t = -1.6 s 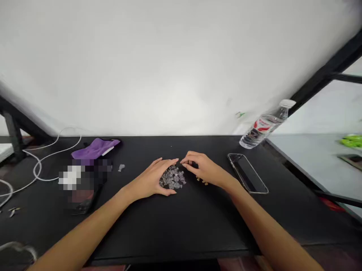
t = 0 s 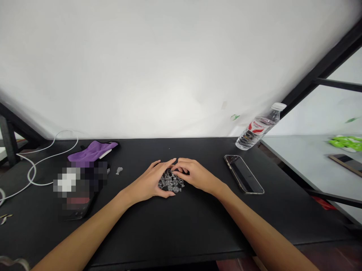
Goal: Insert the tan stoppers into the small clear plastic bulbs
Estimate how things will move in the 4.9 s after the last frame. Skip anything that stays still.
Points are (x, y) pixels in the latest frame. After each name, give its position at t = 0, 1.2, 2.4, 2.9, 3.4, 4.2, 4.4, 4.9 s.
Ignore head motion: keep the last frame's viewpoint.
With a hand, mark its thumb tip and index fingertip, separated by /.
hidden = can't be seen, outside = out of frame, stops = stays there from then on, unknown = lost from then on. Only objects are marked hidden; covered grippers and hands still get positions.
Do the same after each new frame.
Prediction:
left hand: (175, 195)/(177, 159) (174, 195)/(177, 159) (174, 194)/(178, 161) (154, 151)/(158, 161) (158, 156)/(162, 160) (185, 192)/(191, 186) (184, 192)/(190, 189) (178, 177)/(179, 172)
right hand: (174, 172)/(173, 173) (175, 174)/(174, 177) (182, 164)/(185, 169) (194, 155)/(209, 162) (192, 160)/(196, 164) (196, 162)/(197, 165) (196, 169)/(198, 169) (193, 170)/(196, 171)

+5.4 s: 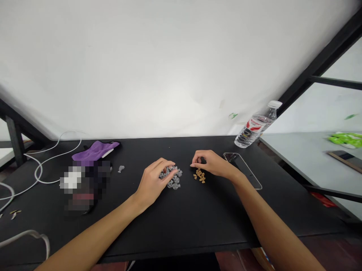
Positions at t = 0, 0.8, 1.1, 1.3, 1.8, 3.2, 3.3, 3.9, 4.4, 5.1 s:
small tan stopper: (191, 166) (174, 166) (174, 167) (175, 167) (175, 168) (176, 167) (176, 167) (182, 162) (181, 167) (182, 167)
left hand: (176, 170)/(175, 166) (176, 172)/(172, 170) (176, 173)/(173, 169) (177, 173)/(173, 171) (176, 174)/(174, 170) (175, 172)/(178, 167) (175, 173)/(177, 167) (178, 189)/(174, 185) (178, 190)/(177, 187) (178, 187)/(178, 185)
right hand: (190, 164)/(194, 167) (178, 167)/(176, 161) (178, 167)/(176, 165) (177, 169)/(177, 169) (177, 169)/(177, 169) (179, 169)/(177, 169) (179, 168)/(177, 169) (183, 162)/(183, 162) (183, 166)/(182, 167) (190, 166)/(189, 167)

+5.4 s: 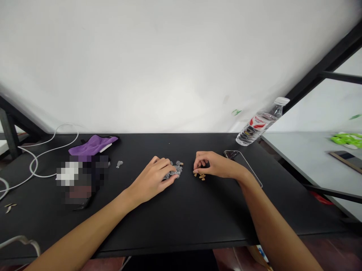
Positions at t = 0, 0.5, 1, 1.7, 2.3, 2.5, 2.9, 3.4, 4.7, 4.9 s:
small clear plastic bulb: (177, 172) (175, 168) (175, 166) (176, 168) (174, 168) (174, 167) (178, 159) (175, 161) (179, 160) (179, 160)
small tan stopper: (194, 172) (185, 163) (180, 164) (179, 167) (177, 166) (177, 166) (181, 158) (178, 161) (183, 163) (183, 163)
left hand: (176, 175)/(176, 172) (175, 170)/(177, 167) (173, 169)/(176, 166) (175, 173)/(177, 171) (174, 171)/(175, 172) (174, 171)/(174, 171) (175, 171)/(175, 164) (177, 181)/(178, 177) (180, 185)/(180, 183) (181, 185)/(180, 183)
right hand: (194, 171)/(195, 171) (189, 165)/(186, 165) (182, 167)/(182, 164) (182, 170)/(180, 169) (179, 166)/(179, 167) (178, 166)/(179, 168) (183, 158)/(182, 159) (178, 161)/(178, 162) (196, 164)/(197, 166) (198, 165)/(199, 167)

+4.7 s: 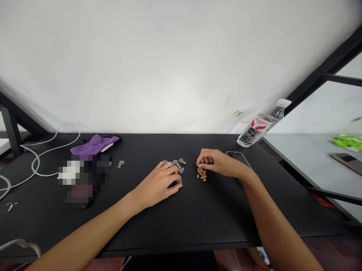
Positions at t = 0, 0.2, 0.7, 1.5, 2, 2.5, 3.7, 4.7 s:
small clear plastic bulb: hidden hidden (183, 181) (180, 171) (176, 165) (178, 165) (181, 157) (180, 160)
small tan stopper: (198, 166) (199, 167) (201, 164) (183, 167) (181, 165) (182, 165) (184, 157) (184, 163)
left hand: (182, 185)/(181, 183) (183, 186)/(181, 184) (184, 184)/(182, 183) (179, 175)/(184, 172) (177, 169)/(180, 165) (177, 170)/(179, 164) (176, 173)/(176, 170) (178, 181)/(172, 180)
right hand: (197, 165)/(199, 167) (199, 166)/(200, 168) (200, 163)/(202, 166) (183, 167)/(182, 165) (183, 166)/(182, 164) (182, 167)/(182, 166) (184, 156)/(185, 156) (188, 159)/(188, 160)

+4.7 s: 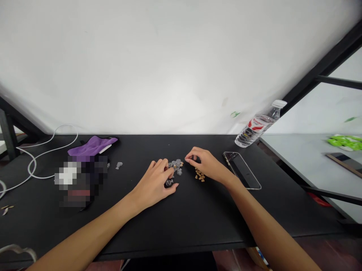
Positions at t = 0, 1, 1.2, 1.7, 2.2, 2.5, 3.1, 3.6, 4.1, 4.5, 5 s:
small tan stopper: hidden (195, 168) (195, 167) (191, 162) (191, 159) (187, 158) (180, 168) (177, 169) (178, 171) stops
left hand: (176, 182)/(170, 181) (173, 172)/(179, 171) (176, 174)/(181, 169) (175, 173)/(177, 169) (174, 171)/(177, 168) (174, 171)/(178, 168) (176, 174)/(175, 170) (177, 176)/(176, 171) (178, 179)/(176, 173) (178, 179)/(177, 174) (179, 180)/(177, 176)
right hand: (186, 159)/(186, 161) (193, 167)/(197, 169) (193, 166)/(197, 169) (191, 162)/(192, 160) (191, 160)/(190, 159) (190, 160)/(186, 159) (183, 171)/(181, 168) (181, 171)/(178, 169) (182, 172)/(179, 172) stops

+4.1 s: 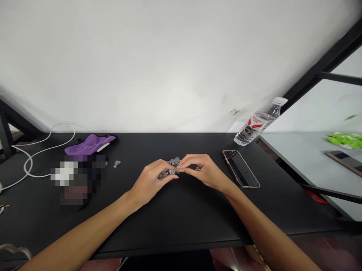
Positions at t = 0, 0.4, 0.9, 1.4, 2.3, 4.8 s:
right hand: (180, 170)/(177, 171) (179, 170)/(177, 170) (178, 171)/(178, 172) (178, 170)/(177, 170) (179, 170)/(180, 169) (191, 154)/(190, 157)

